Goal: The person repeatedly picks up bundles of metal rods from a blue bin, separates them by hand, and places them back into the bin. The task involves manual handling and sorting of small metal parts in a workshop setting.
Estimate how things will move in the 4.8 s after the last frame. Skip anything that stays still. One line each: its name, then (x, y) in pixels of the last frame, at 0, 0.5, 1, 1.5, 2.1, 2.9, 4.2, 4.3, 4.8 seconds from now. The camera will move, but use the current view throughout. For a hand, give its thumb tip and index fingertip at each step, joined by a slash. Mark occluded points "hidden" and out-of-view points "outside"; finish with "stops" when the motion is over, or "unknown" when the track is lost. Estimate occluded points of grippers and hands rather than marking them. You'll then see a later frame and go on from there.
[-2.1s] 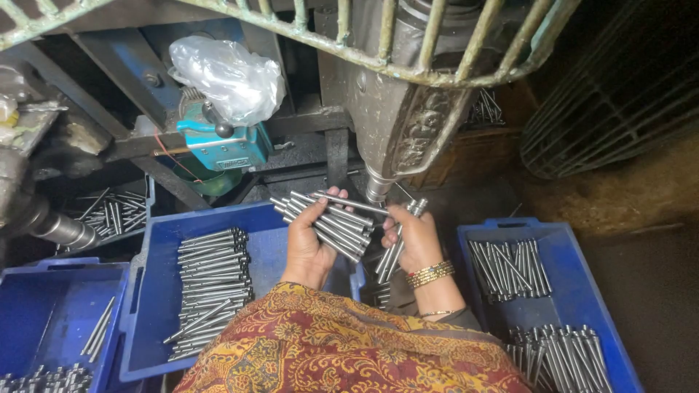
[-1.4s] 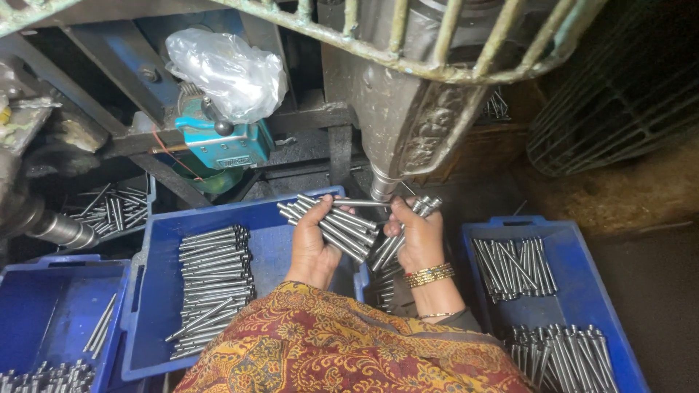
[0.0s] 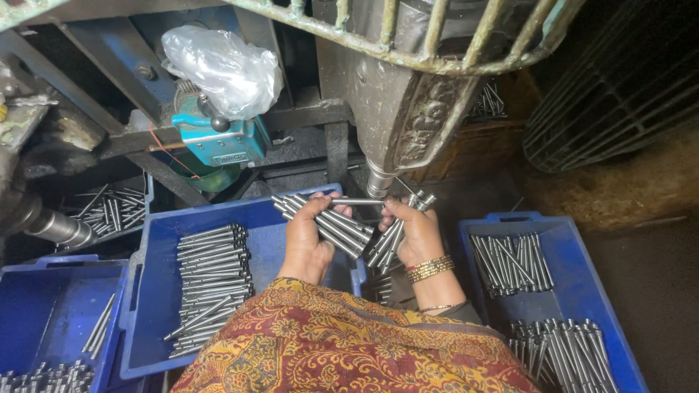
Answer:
bundle of steel rods: (399, 230) (419, 216) (401, 232) stops
left hand: (330, 199)/(323, 195) (316, 194)/(314, 199) (335, 194)/(326, 192) (334, 196)/(326, 195) (335, 196)/(326, 195) (334, 198)/(325, 196) (328, 192)/(324, 196) (329, 193)/(326, 201) (323, 187)/(322, 202)
right hand: (383, 203)/(391, 202) (426, 182)/(428, 189) (379, 209)/(386, 208) (382, 204)/(387, 207) (382, 204)/(389, 208) (383, 206)/(390, 207) (381, 208)/(386, 207) (386, 205)/(391, 206) (387, 202)/(392, 203)

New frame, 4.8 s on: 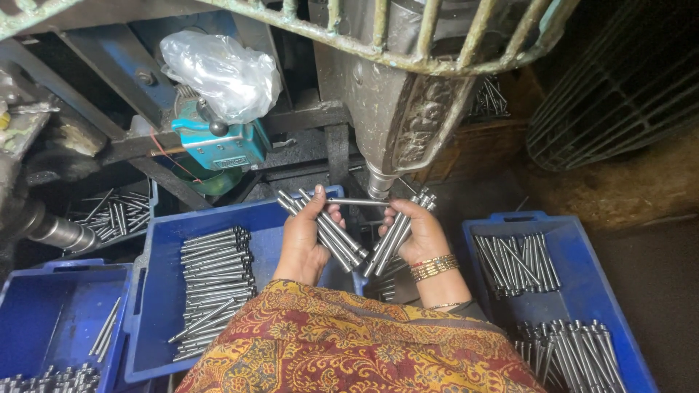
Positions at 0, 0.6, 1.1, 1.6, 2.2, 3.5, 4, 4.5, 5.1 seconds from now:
bundle of steel rods: (325, 229) (324, 229) (321, 230) (338, 243) (323, 229) (326, 230) (326, 229) (333, 244) (318, 226)
bundle of steel rods: (398, 231) (398, 233) (398, 232) (408, 218) (402, 231) (404, 228) (405, 228) (402, 226) (396, 230)
left hand: (324, 189)/(324, 204) (323, 191)/(322, 204) (319, 196)/(318, 206) (351, 216)/(348, 222) (330, 201)/(325, 200) (329, 199)/(329, 202) (330, 198)/(329, 200) (354, 221)/(352, 220) (328, 201)/(319, 194)
right hand: (388, 203)/(394, 204) (387, 203)/(392, 205) (389, 204)/(398, 206) (408, 190)/(407, 191) (387, 208)/(390, 210) (394, 209)/(399, 212) (395, 208)/(402, 209) (405, 195)/(399, 204) (385, 210)/(389, 207)

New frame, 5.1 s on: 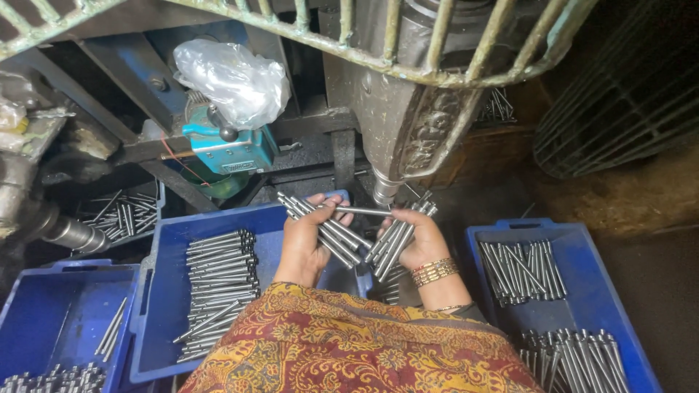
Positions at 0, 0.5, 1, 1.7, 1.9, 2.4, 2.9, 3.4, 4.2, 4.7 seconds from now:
bundle of steel rods: (323, 229) (325, 228) (325, 229) (338, 233) (332, 224) (328, 229) (326, 229) (323, 229) (333, 231) (330, 232)
bundle of steel rods: (401, 235) (405, 231) (404, 229) (402, 240) (392, 247) (406, 231) (407, 229) (408, 228) (395, 244) (408, 230)
left hand: (334, 205)/(325, 197) (335, 198)/(329, 204) (332, 198)/(327, 202) (350, 210)/(348, 190) (339, 212)/(331, 177) (339, 202)/(334, 198) (338, 204)/(329, 198) (333, 199)/(331, 197) (343, 209)/(341, 182) (343, 208)/(344, 197)
right hand: (391, 214)/(395, 212) (398, 204)/(401, 201) (397, 204)/(400, 202) (385, 221)/(390, 217) (378, 224)/(375, 214) (397, 212)/(400, 210) (394, 216)/(400, 210) (396, 213)/(401, 208) (378, 225)/(379, 220) (396, 215)/(404, 212)

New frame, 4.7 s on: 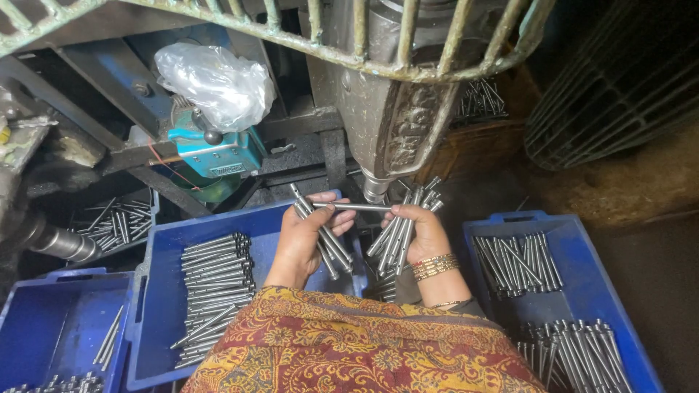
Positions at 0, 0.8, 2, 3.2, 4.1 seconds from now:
bundle of steel rods: (323, 231) (335, 248) (323, 233) (319, 238) (322, 232)
bundle of steel rods: (402, 227) (389, 230) (399, 229) (388, 232) (395, 233)
left hand: (335, 207)/(335, 196) (354, 225)/(355, 217) (330, 197)/(326, 206) (337, 205)/(332, 212) (334, 204)/(328, 199)
right hand: (389, 212)/(397, 209) (381, 202)/(383, 202) (389, 207)/(392, 207) (392, 196)/(384, 205) (386, 212)/(386, 209)

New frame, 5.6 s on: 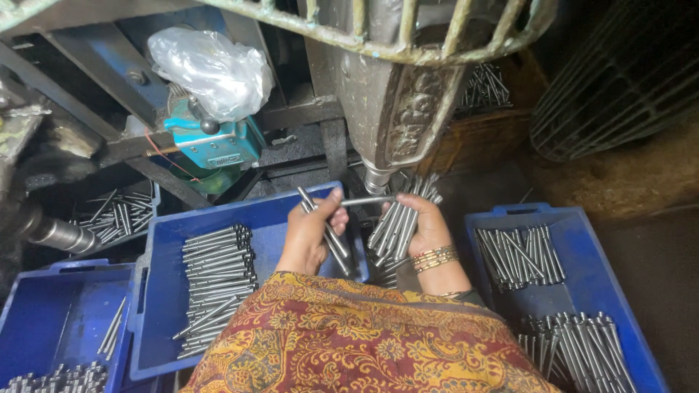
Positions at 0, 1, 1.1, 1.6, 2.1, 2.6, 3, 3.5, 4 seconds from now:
bundle of steel rods: (325, 230) (339, 236) (341, 233) (341, 233) (339, 231) (343, 249) (330, 229) (348, 200) (354, 199)
left hand: (338, 188)/(333, 205) (351, 194)/(349, 196) (354, 191)/(352, 194) (351, 189)/(351, 195) (343, 189)/(350, 194) (349, 198)/(351, 199) (313, 205)/(321, 177) (340, 190)/(337, 194) (346, 184)/(341, 198)

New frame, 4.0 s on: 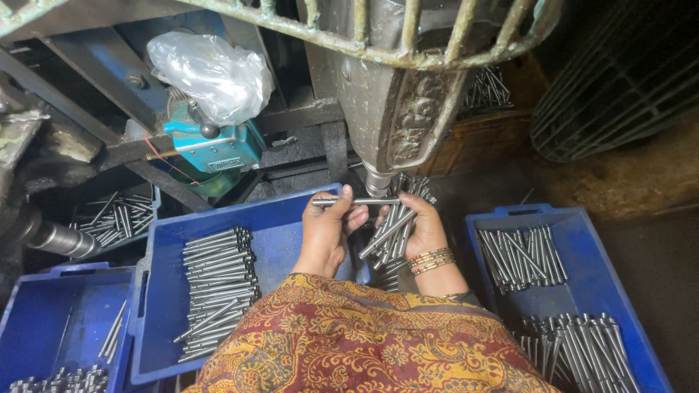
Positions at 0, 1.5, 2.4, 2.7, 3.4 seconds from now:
bundle of steel rods: (398, 224) (424, 324) (543, 257) (519, 255) (504, 250)
left hand: (347, 186)/(342, 200) (405, 335)/(408, 299) (424, 320)/(432, 280) (410, 306)/(414, 268) (407, 314)/(416, 278)
right hand: (393, 197)/(394, 201) (440, 327)/(414, 277) (528, 272)/(542, 252) (500, 261)/(517, 241) (537, 272)/(539, 270)

